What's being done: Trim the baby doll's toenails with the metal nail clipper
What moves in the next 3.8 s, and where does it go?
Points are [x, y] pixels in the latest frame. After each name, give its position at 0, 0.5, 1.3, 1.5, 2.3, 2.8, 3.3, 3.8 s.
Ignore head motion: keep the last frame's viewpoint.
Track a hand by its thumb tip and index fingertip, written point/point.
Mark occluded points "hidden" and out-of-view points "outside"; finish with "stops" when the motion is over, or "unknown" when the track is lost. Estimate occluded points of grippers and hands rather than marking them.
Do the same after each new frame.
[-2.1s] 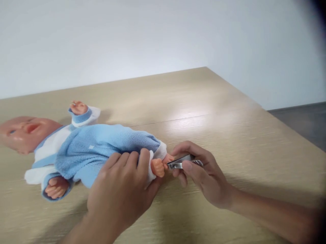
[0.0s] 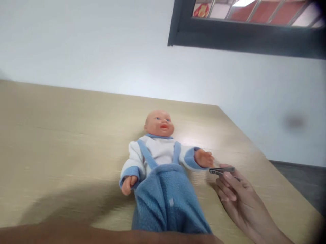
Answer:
baby doll in blue overalls: [167, 193] [171, 160] [172, 176] [170, 185] [169, 194] [164, 200] stops
metal nail clipper: [222, 171] [221, 178] [230, 214] outside hidden hidden hidden hidden
left hand: outside/[206, 240] outside outside/[170, 236] outside outside outside outside outside
right hand: [222, 173]/[222, 169] [220, 182]/[221, 173] [239, 213]/[227, 201] outside unknown

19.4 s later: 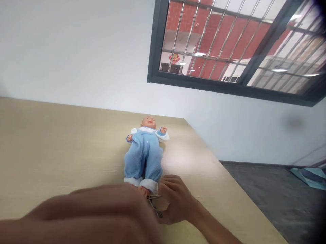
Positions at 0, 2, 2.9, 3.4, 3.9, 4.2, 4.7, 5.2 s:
right hand: [151, 213]/[157, 199] [150, 210]/[153, 193] [148, 213]/[163, 204] [147, 212]/[162, 205] [151, 210]/[167, 207] [149, 211]/[163, 204] [152, 210]/[166, 203] [152, 205]/[163, 202]

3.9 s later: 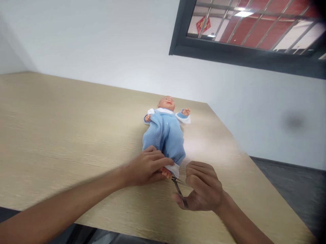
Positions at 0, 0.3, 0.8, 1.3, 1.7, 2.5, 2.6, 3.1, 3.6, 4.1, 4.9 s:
baby doll in blue overalls: [165, 132] [165, 132] [165, 132] [165, 133] [164, 132] [164, 132] [164, 132] [164, 132] [165, 132] [161, 134] [157, 133]
metal nail clipper: [179, 189] [177, 189] [181, 187] [179, 184] [177, 186] [178, 188] [178, 188] [177, 189] [178, 186] [182, 177] [187, 168]
left hand: [170, 175]/[172, 165] [171, 176]/[173, 166] [171, 176]/[173, 165] [171, 176]/[173, 166] [171, 176]/[174, 166] [171, 176]/[173, 166] [171, 176]/[173, 166] [171, 177]/[174, 166] [170, 179]/[173, 169] [172, 181]/[173, 175] [173, 178]/[178, 170]
right hand: [172, 192]/[190, 192] [170, 193]/[185, 189] [175, 193]/[190, 189] [175, 188]/[186, 187] [172, 196]/[184, 187] [168, 195]/[189, 191] [169, 195]/[188, 191] [171, 195]/[188, 192] [174, 188]/[185, 188] [179, 182]/[188, 177] [181, 173]/[190, 172]

